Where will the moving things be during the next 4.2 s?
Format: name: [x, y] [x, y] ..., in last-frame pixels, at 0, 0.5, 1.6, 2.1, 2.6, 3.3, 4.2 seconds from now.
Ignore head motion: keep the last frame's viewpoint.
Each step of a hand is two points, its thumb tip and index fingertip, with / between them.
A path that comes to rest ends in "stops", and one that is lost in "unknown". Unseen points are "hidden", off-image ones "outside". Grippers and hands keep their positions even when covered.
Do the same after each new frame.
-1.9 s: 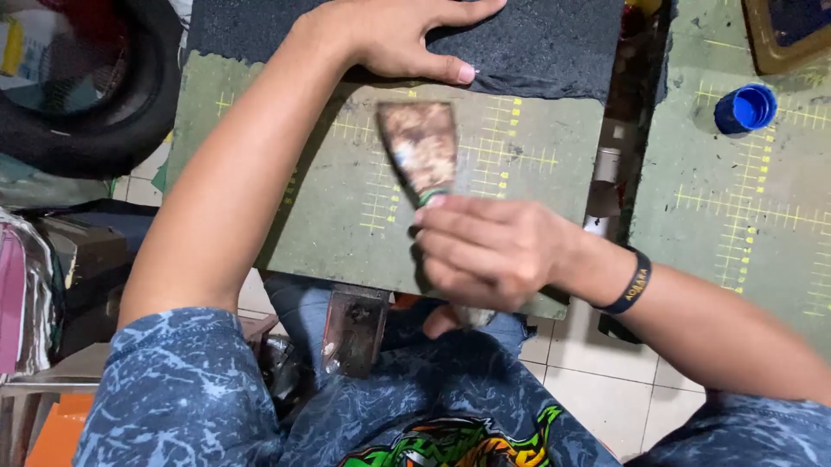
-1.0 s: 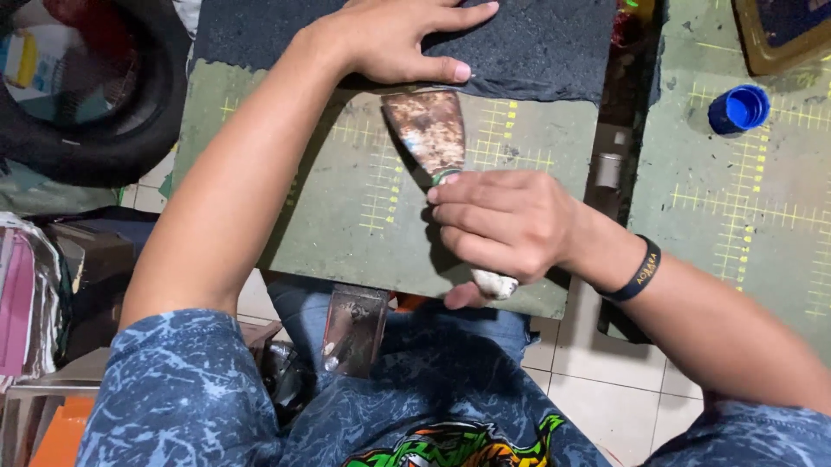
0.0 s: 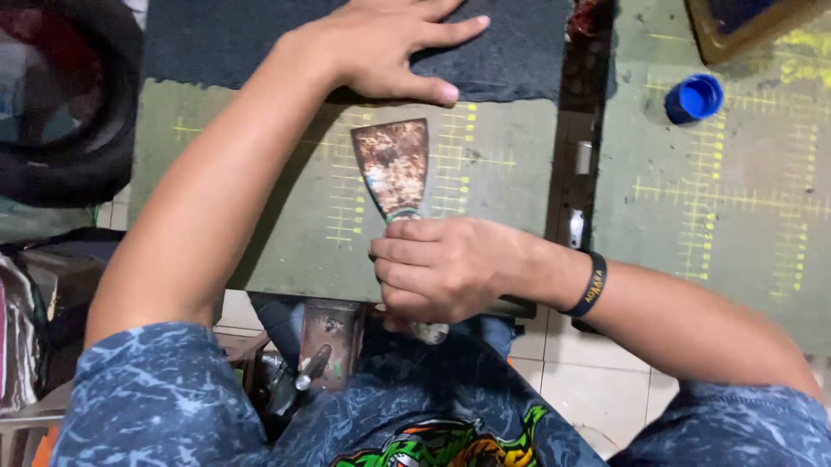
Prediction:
rusty metal scraper with white handle: [404, 214] [418, 191] [403, 200] [432, 229] [452, 202] [510, 206] [517, 168]
left hand: [450, 98]/[483, 17] [457, 84]/[487, 20] [455, 81]/[484, 23] [453, 46]/[457, 19] [494, 96]/[531, 12] [496, 83]/[526, 17] [498, 84]/[524, 19]
right hand: [379, 319]/[400, 287] [414, 304]/[433, 261] [388, 331]/[406, 279] [361, 336]/[404, 299] [438, 294]/[432, 260] [539, 284]/[517, 244] [559, 209]/[530, 159]

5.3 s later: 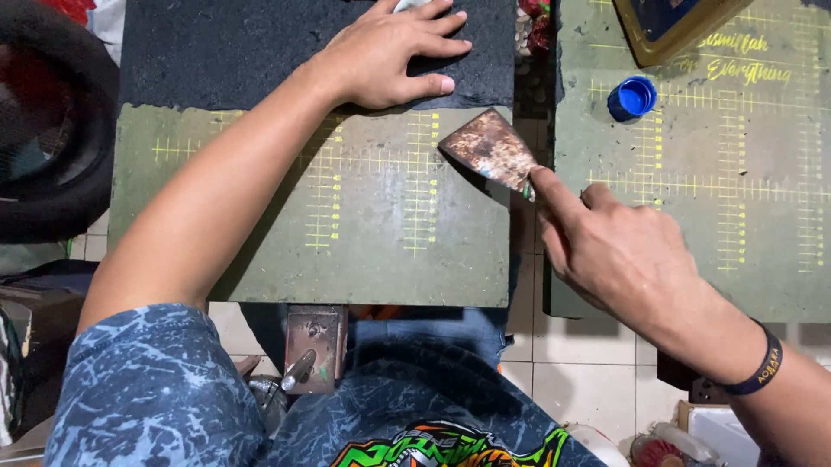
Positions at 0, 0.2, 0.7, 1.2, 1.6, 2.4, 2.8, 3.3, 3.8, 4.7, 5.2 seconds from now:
rusty metal scraper with white handle: [527, 182] [481, 209] [486, 175] [505, 191] [465, 184] [475, 178] [513, 175] [488, 171] [428, 197] [463, 175] [439, 171]
left hand: [449, 85]/[470, 42] [452, 79]/[467, 36] [438, 99]/[469, 44] [438, 98]/[468, 42] [424, 101]/[454, 40] [426, 89]/[454, 35] [425, 85]/[448, 32] [425, 82]/[449, 32] [410, 79]/[419, 44] [377, 66]/[402, 44] [407, 90]/[418, 19]
right hand: [542, 226]/[544, 168] [504, 245]/[494, 198] [511, 202]/[499, 161] [521, 225]/[522, 174] [501, 212]/[474, 167] [499, 216]/[480, 163] [532, 205]/[524, 156] [507, 193]/[498, 151] [463, 229]/[433, 185] [485, 201]/[473, 159] [471, 207]/[442, 159]

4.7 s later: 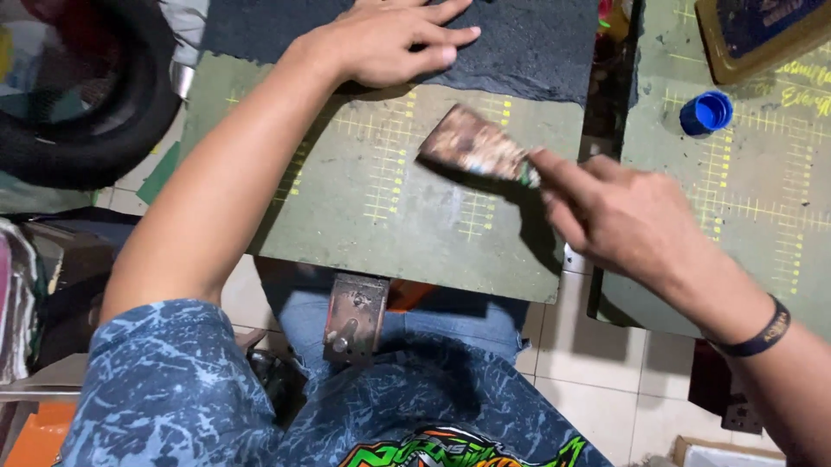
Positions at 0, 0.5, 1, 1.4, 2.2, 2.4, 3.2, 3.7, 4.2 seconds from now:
rusty metal scraper with white handle: [525, 167] [499, 161] [526, 160] [541, 156] [527, 181] [493, 191] [464, 138] [446, 137] [446, 172]
left hand: [452, 49]/[476, 31] [475, 77]/[496, 8] [474, 73]/[494, 7] [472, 71]/[489, 5] [477, 32]/[485, 12] [436, 75]/[451, 13] [411, 65]/outside [410, 59]/[428, 4] [373, 55]/outside
right hand: [545, 196]/[536, 153] [525, 202]/[505, 150] [543, 191]/[530, 142] [557, 184]/[547, 142] [545, 221]/[539, 163] [523, 237]/[507, 173] [477, 166]/[471, 117] [456, 162]/[459, 125] [455, 198]/[459, 145]

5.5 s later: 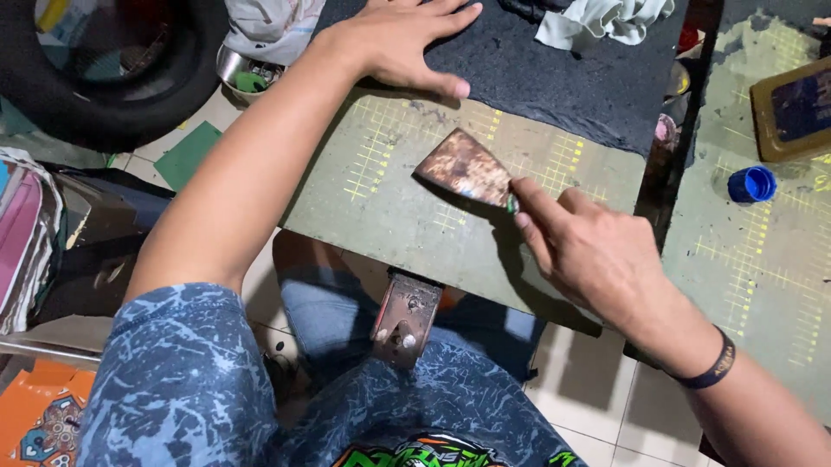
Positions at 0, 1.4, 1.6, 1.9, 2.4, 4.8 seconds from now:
rusty metal scraper with white handle: [509, 196] [500, 195] [485, 183] [455, 162] [498, 166] [492, 184]
right hand: [515, 223]/[517, 178] [504, 218]/[511, 184] [494, 214]/[496, 167] [467, 185]/[461, 145] [503, 191]/[507, 156] [500, 209]/[499, 161]

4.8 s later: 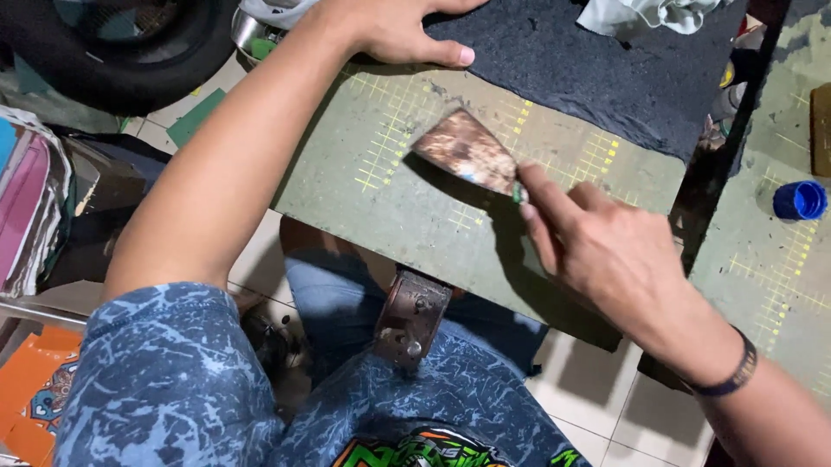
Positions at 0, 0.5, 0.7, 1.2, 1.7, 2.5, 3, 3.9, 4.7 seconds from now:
rusty metal scraper with white handle: [517, 185] [514, 153] [512, 165] [499, 163] [499, 159] [488, 183] [446, 166] [455, 146] [436, 154]
right hand: [524, 214]/[527, 160] [518, 185]/[532, 152] [529, 192]/[536, 152] [508, 192]/[515, 141] [520, 184]/[518, 137] [496, 294]/[487, 241] [406, 255]/[420, 232] [389, 208]/[425, 215] [381, 233]/[400, 239]

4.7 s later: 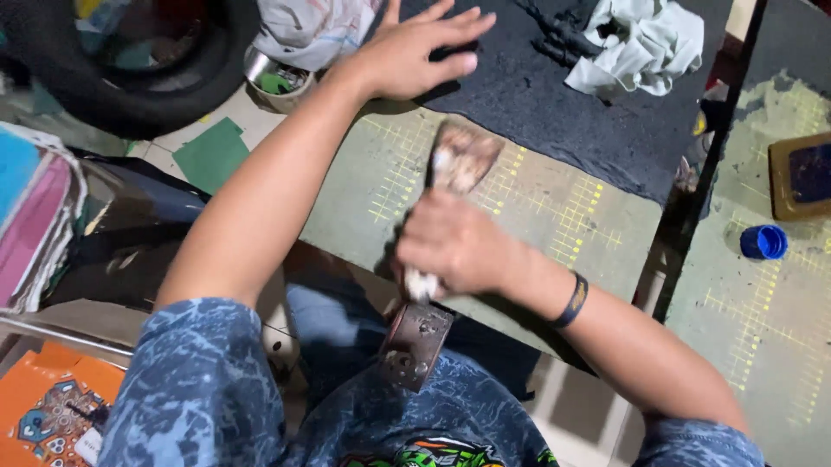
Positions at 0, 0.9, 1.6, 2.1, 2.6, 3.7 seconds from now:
rusty metal scraper with white handle: [444, 196] [499, 195] [508, 185] [475, 177] [457, 210] [482, 174]
left hand: [469, 64]/[490, 22] [444, 114]/[464, 38] [451, 101]/[410, 79] [448, 102]/[462, 41] [440, 126]/[463, 35] [447, 98]/[459, 39]
right hand: [393, 263]/[409, 270] [528, 242]/[519, 186] [525, 215]/[521, 174] [492, 208]/[491, 166] [479, 241]/[473, 198] [494, 201]/[495, 158]

